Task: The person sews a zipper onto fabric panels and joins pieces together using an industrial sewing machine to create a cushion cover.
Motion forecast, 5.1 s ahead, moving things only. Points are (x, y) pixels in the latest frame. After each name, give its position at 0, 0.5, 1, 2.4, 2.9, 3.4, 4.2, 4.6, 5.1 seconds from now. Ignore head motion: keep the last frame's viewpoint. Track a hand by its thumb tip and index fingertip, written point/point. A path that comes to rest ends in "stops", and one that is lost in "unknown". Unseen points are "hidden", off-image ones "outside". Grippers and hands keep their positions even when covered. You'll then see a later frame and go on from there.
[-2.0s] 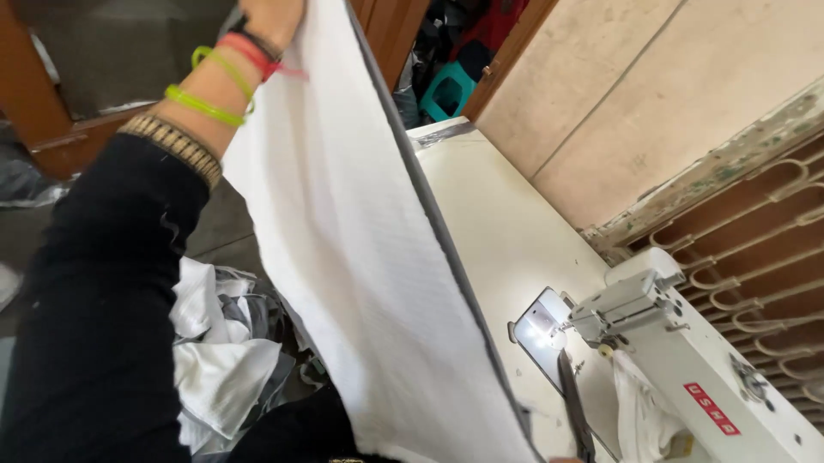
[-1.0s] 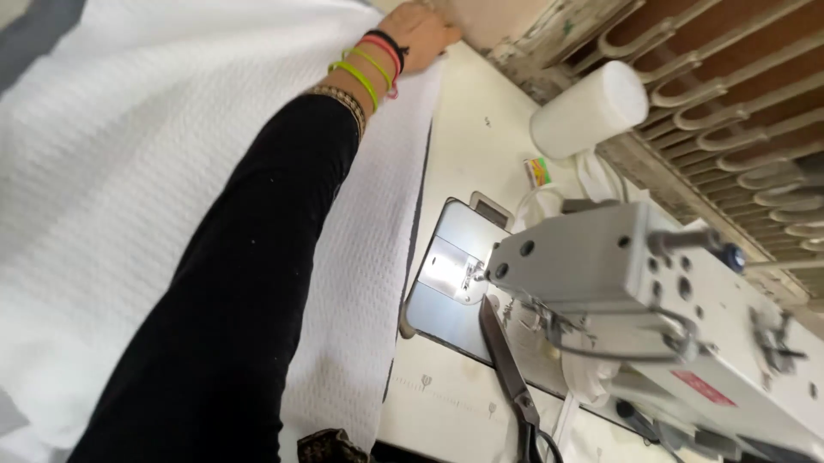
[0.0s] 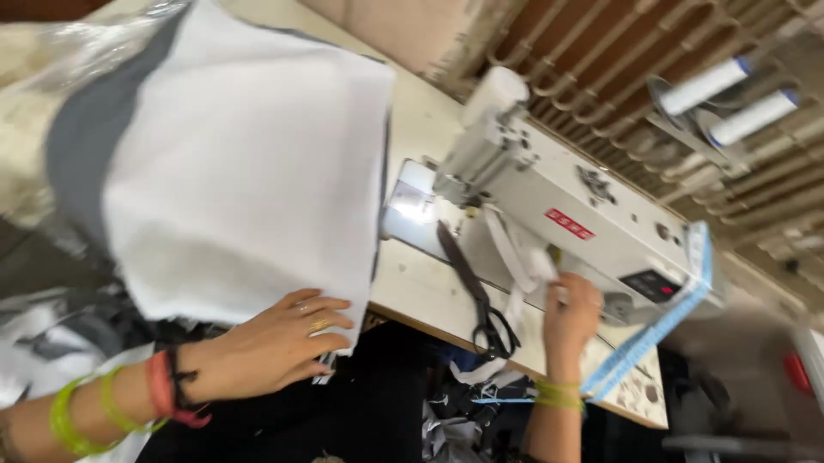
white and grey fabric panel: (238, 180) (238, 190) (238, 190) (238, 190) (238, 190) (238, 190) (201, 179) (210, 220) (233, 217)
white zipper strip: (546, 268) (372, 430) (376, 318) (380, 215) (374, 213) (372, 200) (350, 265) (365, 296) (376, 297)
left hand: (325, 375)/(344, 349) (361, 452)/(379, 413) (306, 249)/(294, 236) (382, 111)/(381, 112) unknown
right hand: (545, 286)/(548, 282) (409, 441)/(406, 432) (449, 379)/(443, 369) (383, 294)/(384, 262) (386, 294)/(387, 267) (365, 295)/(365, 269) (380, 283)/(380, 255) (392, 244)/(390, 224) (395, 244)/(393, 223)

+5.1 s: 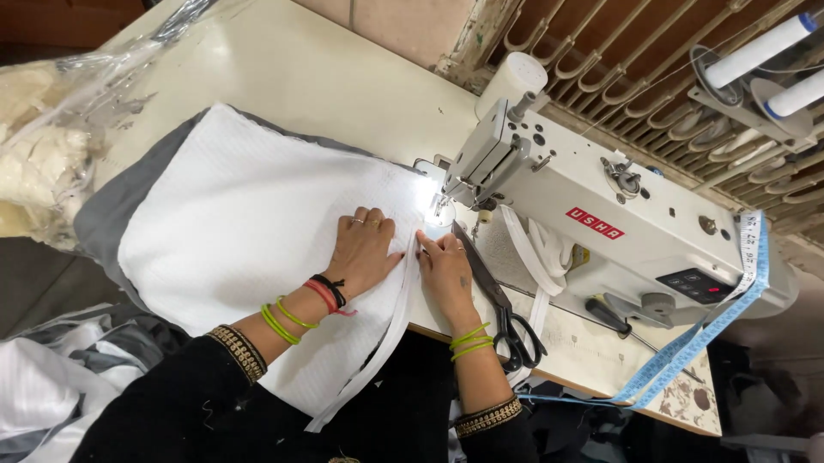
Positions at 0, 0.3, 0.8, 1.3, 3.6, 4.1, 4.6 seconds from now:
white and grey fabric panel: (264, 231) (261, 243) (264, 242) (268, 230) (274, 176) (269, 182) (268, 212)
white zipper strip: (402, 309) (401, 312) (405, 310) (408, 310) (420, 290) stops
left hand: (402, 257)/(393, 231) (387, 236)/(381, 232) (389, 237)/(406, 226) (402, 250)/(405, 236) (409, 235)/(420, 226) (409, 235)/(421, 227) (410, 238)/(421, 235)
right hand: (421, 255)/(418, 234) (418, 255)/(418, 233) (418, 256)/(417, 233) (423, 259)/(430, 238) (803, 321)/(790, 308) unknown

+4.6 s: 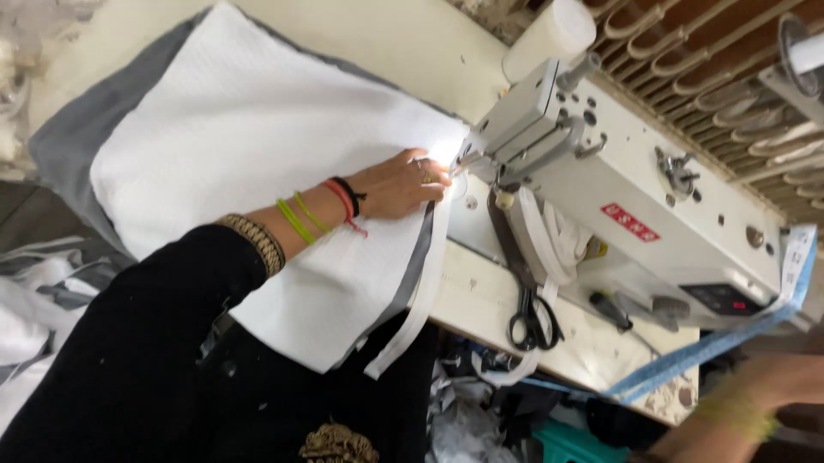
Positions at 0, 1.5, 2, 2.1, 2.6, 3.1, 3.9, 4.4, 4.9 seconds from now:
white and grey fabric panel: (264, 174) (281, 176) (282, 176) (281, 173) (283, 147) (294, 133) (292, 145) (298, 142) (296, 122)
white zipper strip: (431, 264) (404, 298) (409, 292) (408, 289) (421, 254) (436, 235) (440, 235) (443, 230) (447, 206)
left hand: (425, 201)/(437, 198) (411, 264)/(423, 250) (400, 296)/(422, 278) (401, 294)/(423, 275) (417, 250)/(435, 233) (431, 214)/(449, 204) (412, 279)/(426, 265) (406, 295)/(429, 275) (415, 233)/(437, 226)
right hand: (780, 341)/(757, 332) (378, 351)/(364, 361) (367, 357)/(355, 369) (365, 357)/(356, 370) (374, 346)/(361, 352) (390, 331)/(375, 338) (404, 344)/(389, 351) (398, 341)/(384, 347) (423, 337)/(409, 333)

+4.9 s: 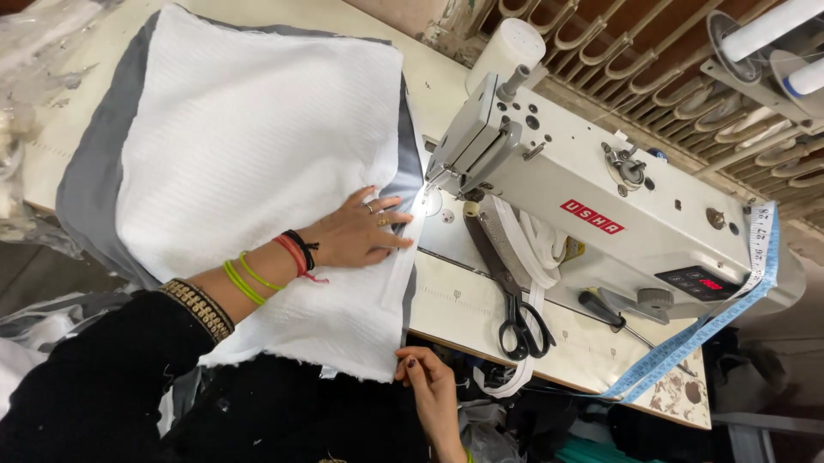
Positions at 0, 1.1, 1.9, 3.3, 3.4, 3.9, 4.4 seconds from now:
white and grey fabric panel: (257, 167) (272, 173) (251, 172) (250, 176) (252, 172) (247, 149) (248, 127)
white zipper strip: (415, 225) (422, 194) (418, 207) (419, 200) (420, 197) (422, 176) (422, 148)
left hand: (387, 256)/(408, 246) (277, 154)/(266, 110) (364, 334)/(383, 312) (374, 298)/(394, 295) (373, 298)/(394, 296) (377, 279)/(400, 274) (379, 248)/(410, 239)
right hand: (408, 357)/(395, 355) (408, 322)/(407, 311) (399, 288)/(402, 285) (420, 301)/(418, 292) stops

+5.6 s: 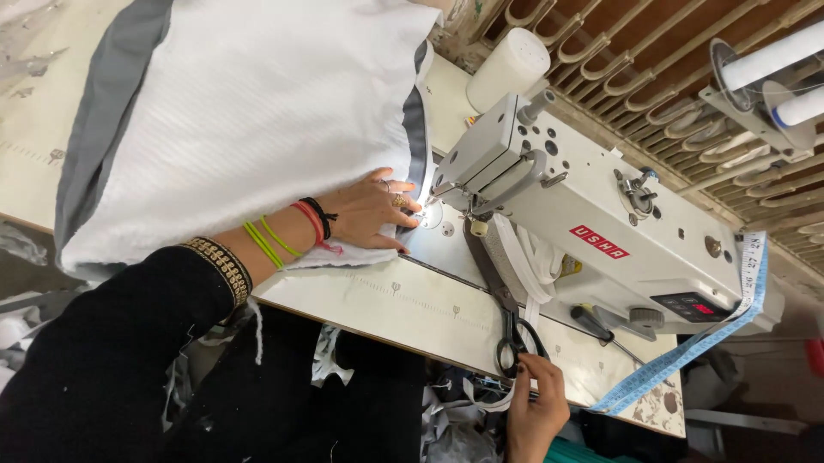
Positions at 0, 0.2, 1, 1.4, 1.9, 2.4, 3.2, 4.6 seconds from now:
white and grey fabric panel: (245, 116) (247, 116) (237, 100) (212, 110) (210, 117) (212, 115) (187, 122) (225, 240)
white zipper strip: (429, 129) (425, 125) (402, 111) (390, 116) (384, 122) (389, 132) (387, 137) (395, 277)
white zipper strip: (500, 404) (500, 404) (500, 404) (394, 442) hidden hidden hidden hidden
black-handled tailor's scissors: (507, 309) (508, 311) (494, 339) (436, 325) (425, 322) (414, 325) (471, 320) (407, 342)
left hand: (402, 250)/(410, 230) (399, 252)/(411, 229) (376, 203)/(399, 206) (368, 216)/(391, 209) (365, 224)/(387, 213) (363, 240)/(383, 222) (346, 252)/(370, 228) (331, 359)/(361, 348)
right hand: (521, 367)/(522, 357) (524, 378)/(531, 366) (497, 376)/(498, 370) (474, 366)/(439, 378) (455, 350)/(429, 366) (452, 361)/(417, 375) (479, 375)/(474, 371) (473, 442)/(470, 426)

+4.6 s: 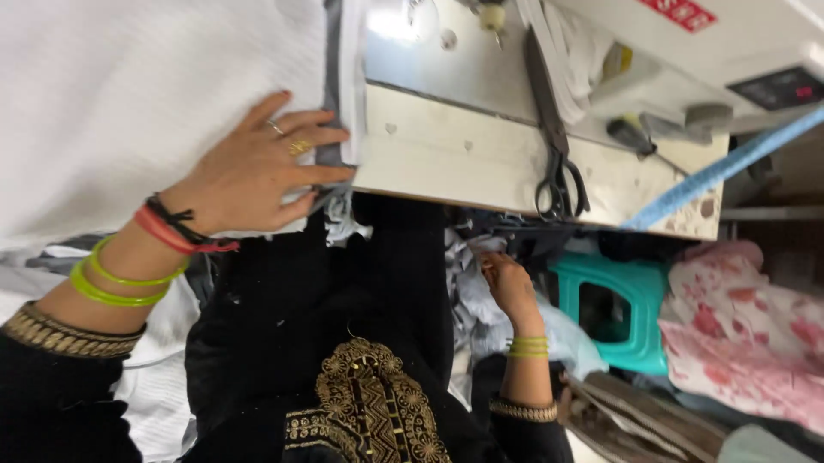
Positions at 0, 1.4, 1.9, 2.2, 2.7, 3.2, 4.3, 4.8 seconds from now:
white and grey fabric panel: (142, 77) hidden hidden hidden outside outside (141, 22) (155, 30)
white zipper strip: (354, 64) hidden hidden hidden outside outside outside (353, 30)
white zipper strip: hidden hidden hidden hidden (481, 216) (597, 126) (509, 48) (509, 48)
left hand: (314, 202)/(346, 186) (398, 274)/(407, 257) unknown
right hand: (486, 269)/(482, 255) (400, 303)/(418, 293) (424, 278)/(428, 277) (426, 266)/(425, 265) (498, 220)/(499, 213) (672, 113)/(690, 83) (448, 138)/(447, 92) (348, 245)/(339, 214)

